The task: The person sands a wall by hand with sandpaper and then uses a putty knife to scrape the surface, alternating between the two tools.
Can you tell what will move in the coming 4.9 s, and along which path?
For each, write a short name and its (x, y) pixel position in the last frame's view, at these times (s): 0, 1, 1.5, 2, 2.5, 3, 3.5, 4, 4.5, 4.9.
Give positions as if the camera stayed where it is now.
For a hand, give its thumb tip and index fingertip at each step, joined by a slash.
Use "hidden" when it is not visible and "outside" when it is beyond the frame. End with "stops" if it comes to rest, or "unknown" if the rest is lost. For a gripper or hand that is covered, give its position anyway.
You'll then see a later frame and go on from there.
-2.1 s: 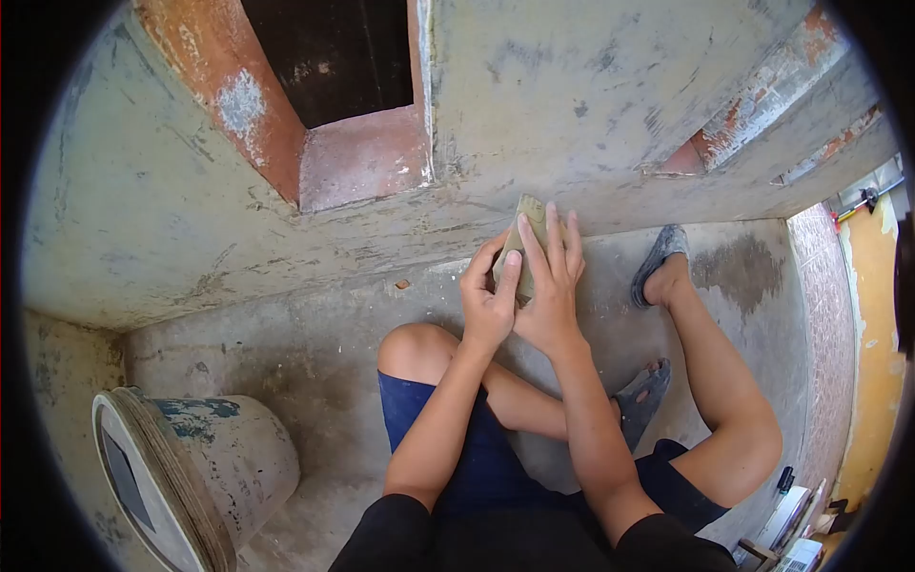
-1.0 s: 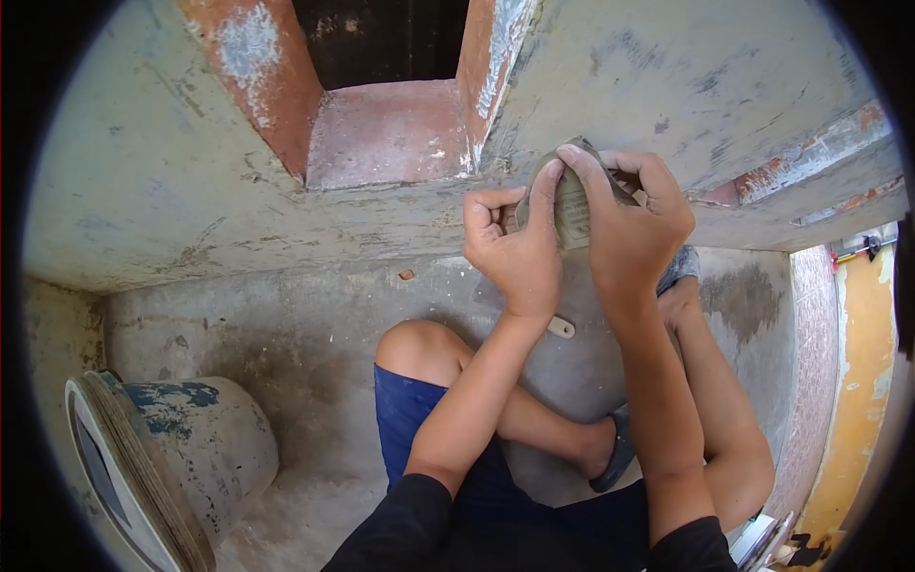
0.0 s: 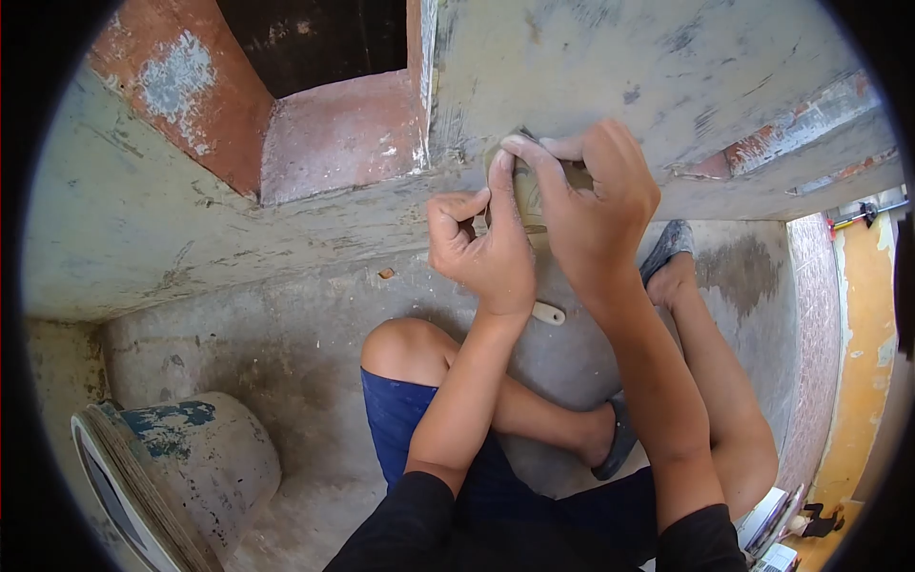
folded sandpaper sheet: (525, 189) (534, 196) (532, 187) (544, 206) (512, 199) (502, 186) (504, 185) (512, 205) (544, 224) (581, 197)
left hand: (500, 166)/(486, 204) (508, 161)/(490, 207) (501, 153)/(490, 196) (517, 173)/(502, 213) (481, 167)/(473, 213) (477, 165)/(470, 209) (484, 172)/(477, 211) (496, 187)/(488, 227) (510, 188)/(502, 226) (566, 162)/(547, 203)
right hand: (531, 144)/(559, 162) (536, 143)/(567, 169) (539, 140)/(568, 169) (547, 161)/(578, 185) (521, 152)/(546, 167) (507, 144)/(527, 155) (506, 168)/(523, 180) (511, 178)/(535, 189) (550, 175)/(576, 194) (592, 151)/(612, 176)

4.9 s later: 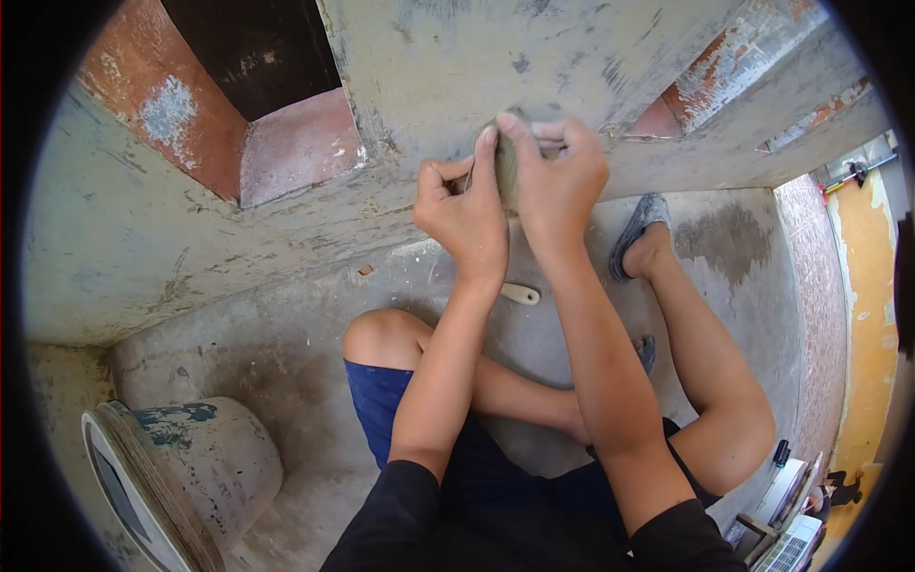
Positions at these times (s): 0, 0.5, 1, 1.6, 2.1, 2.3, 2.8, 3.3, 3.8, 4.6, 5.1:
folded sandpaper sheet: (506, 166) (446, 243) (412, 218) (498, 206) (522, 223) (527, 218) (511, 230) (489, 235) (482, 241) (528, 233) (560, 217)
left hand: (487, 137)/(475, 176) (429, 211)/(413, 214) (407, 218)/(392, 212) (445, 226)/(443, 219) (468, 238)/(477, 230) (500, 239)/(500, 217) (501, 232)/(501, 226) (461, 215)/(451, 204) (447, 214)/(442, 212) (472, 216)/(479, 226) (522, 235)/(523, 233)
right hand: (508, 123)/(534, 143) (465, 234)/(470, 231) (447, 208)/(449, 203) (554, 222)/(555, 196) (572, 223)/(561, 200) (573, 218)/(565, 202) (546, 236)/(544, 215) (532, 226)/(534, 219) (515, 247)/(515, 237) (550, 203)/(569, 204) (538, 283)/(577, 187)

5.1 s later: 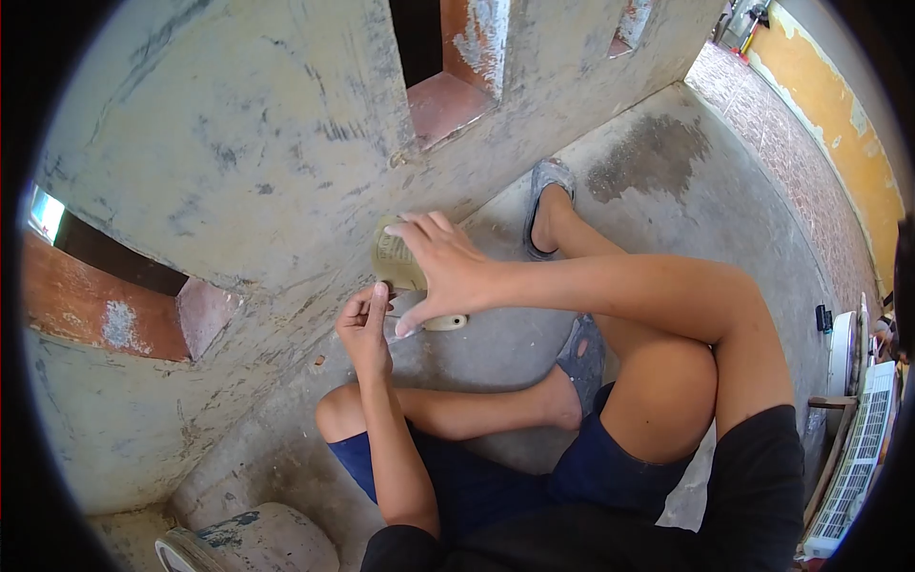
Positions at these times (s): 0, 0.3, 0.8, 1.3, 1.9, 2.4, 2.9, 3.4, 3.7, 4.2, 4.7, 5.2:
folded sandpaper sheet: (399, 257) (407, 259) (403, 275) (375, 243) outside (340, 25) outside outside outside outside (334, 1) outside
left hand: (380, 288)/(384, 285) (396, 288)/(401, 287) (400, 290)/(397, 286) (335, 298)/(326, 308) (186, 87)/(113, 75) (190, 83)/(117, 73) (195, 82)/(119, 73) (192, 81)/(117, 72) (190, 80)/(115, 72) (168, 121)/(56, 227) (181, 125)/(69, 222) (185, 124)/(72, 215)
right hand: (401, 323)/(393, 227) (413, 291)/(397, 225) (419, 295)/(394, 257) (408, 266)/(353, 237) (300, 32)/outside (343, 52)/(302, 18) (313, 24)/outside outside outside (294, 1)/outside (307, 37)/(270, 11) (276, 35)/(235, 15)

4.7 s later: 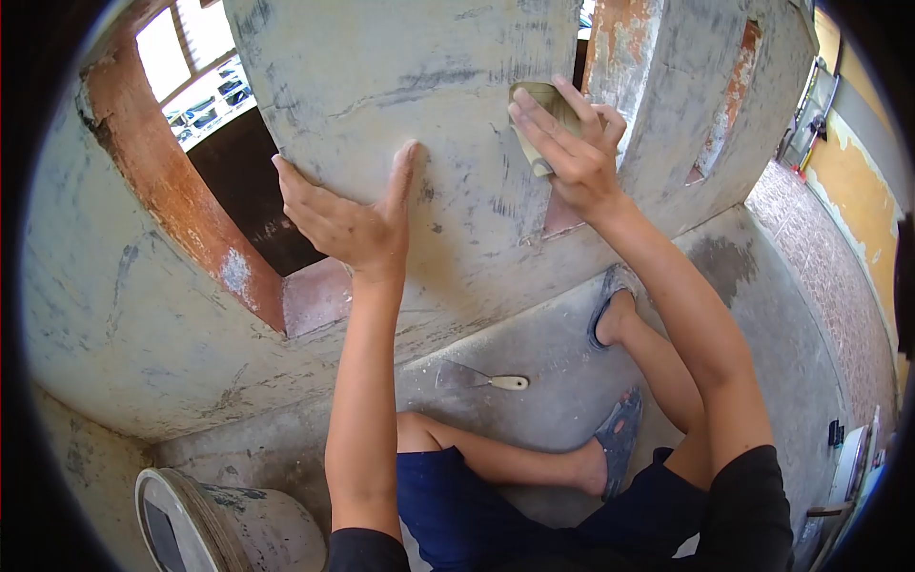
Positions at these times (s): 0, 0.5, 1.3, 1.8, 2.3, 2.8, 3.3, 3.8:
folded sandpaper sheet: (543, 122) (521, 101) (559, 114) (567, 115) (560, 119) (505, 59) outside outside
right hand: (515, 136)/(501, 107) (498, 126)/(481, 97) (544, 129)/(529, 101) (546, 127)/(536, 103) (536, 135)/(530, 105) (479, 88)/(456, 59) outside outside

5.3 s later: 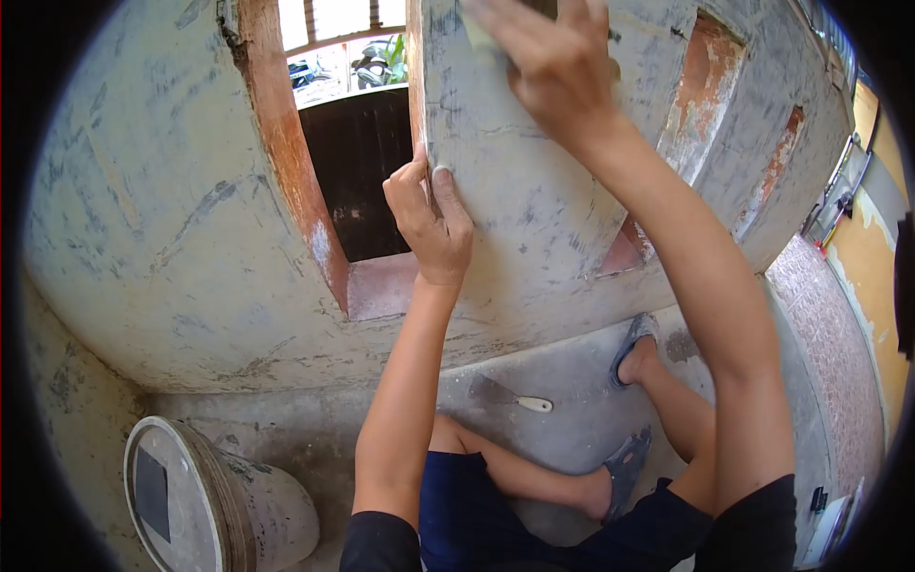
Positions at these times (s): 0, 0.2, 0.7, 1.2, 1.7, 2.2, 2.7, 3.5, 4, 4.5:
folded sandpaper sheet: (512, 20) (485, 35) (572, 261) (505, 303) (500, 347) (490, 400) (490, 402) (528, 398) (541, 384) (543, 387)
putty knife with cream handle: (512, 398) (512, 398) (512, 398) (512, 398) (512, 398) (512, 398) (527, 391) (539, 342) stops
left hand: (443, 172)/(426, 150) (443, 173)/(428, 150) (433, 313)/(393, 305) (437, 329)/(415, 338) (471, 339)/(471, 357) (507, 380)/(485, 375) (500, 379)/(485, 378) (522, 340)/(530, 356) stops
right hand: (497, 35)/outside (478, 37)/outside (578, 277)/(559, 247) (506, 315)/(493, 297) (495, 356)/(494, 334) (530, 374)/(517, 385) (543, 399)/(543, 391) (545, 347)/(550, 343) (536, 343)/(543, 343) (535, 344)/(543, 347)

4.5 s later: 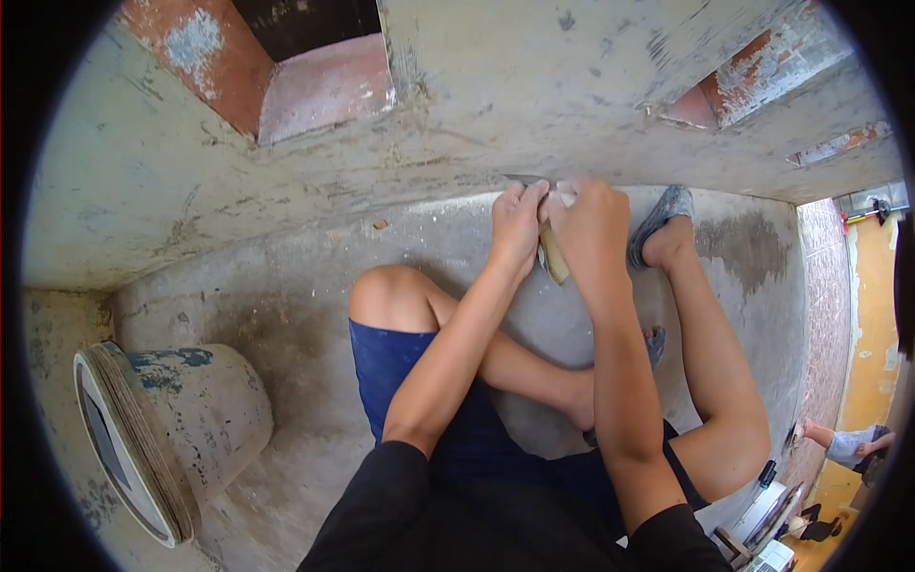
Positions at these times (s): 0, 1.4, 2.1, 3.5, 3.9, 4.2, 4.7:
left hand: (541, 185)/(539, 195) (528, 174)/(524, 189) (539, 177)/(534, 196) (524, 184)/(521, 202) (556, 187)/(551, 203) (561, 186)/(560, 197) (559, 191)/(559, 199)
right hand: (553, 190)/(565, 197) (544, 196)/(552, 202) (551, 190)/(562, 199) (535, 196)/(545, 195) (572, 199)/(581, 203) (571, 191)/(579, 196) (577, 200)/(582, 207)

